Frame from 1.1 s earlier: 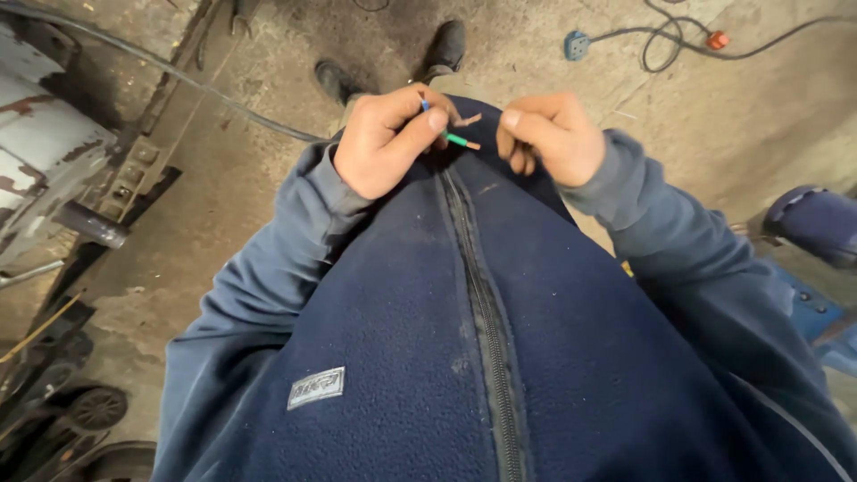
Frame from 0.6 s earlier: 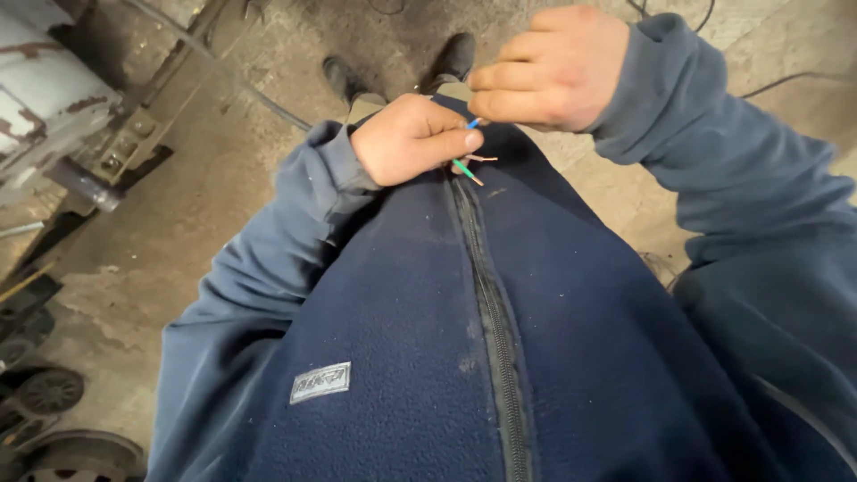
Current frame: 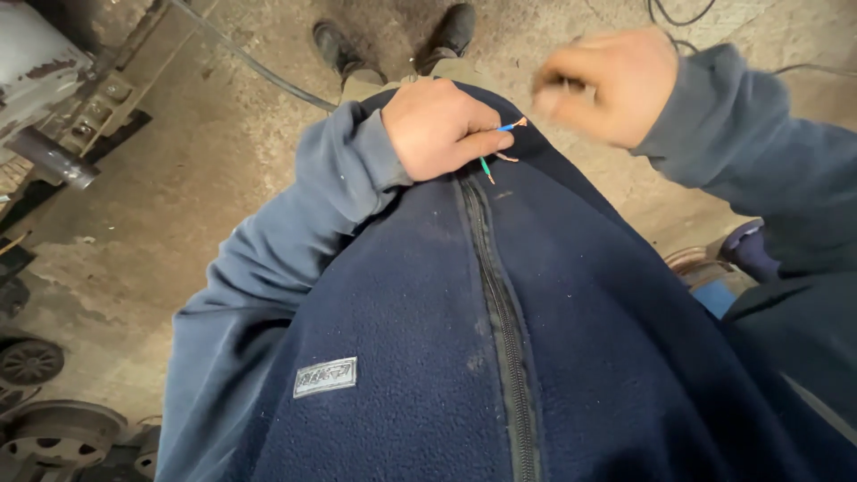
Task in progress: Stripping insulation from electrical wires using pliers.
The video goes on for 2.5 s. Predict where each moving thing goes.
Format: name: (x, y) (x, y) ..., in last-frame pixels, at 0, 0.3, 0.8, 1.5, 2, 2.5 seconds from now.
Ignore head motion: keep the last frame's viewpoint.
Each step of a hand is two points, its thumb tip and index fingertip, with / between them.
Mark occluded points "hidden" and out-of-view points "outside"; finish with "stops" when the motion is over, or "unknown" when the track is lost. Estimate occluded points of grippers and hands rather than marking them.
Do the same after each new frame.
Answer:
grey electrical cable with stripped blue, green and brown wires: (490, 145) (490, 145) (495, 135) (491, 97) (458, 76) (446, 58)
left hand: (505, 143)/(481, 145) (506, 141)/(485, 145) (510, 129)/(487, 137) (496, 78)/(497, 95) (447, 50)/(450, 64) (437, 39)/(442, 45)
right hand: (548, 82)/(557, 120) (532, 112)/(514, 105) (556, 65)/(554, 84) (572, 46)/(556, 78) (477, 102)/(494, 90) (451, 95)/(458, 100)

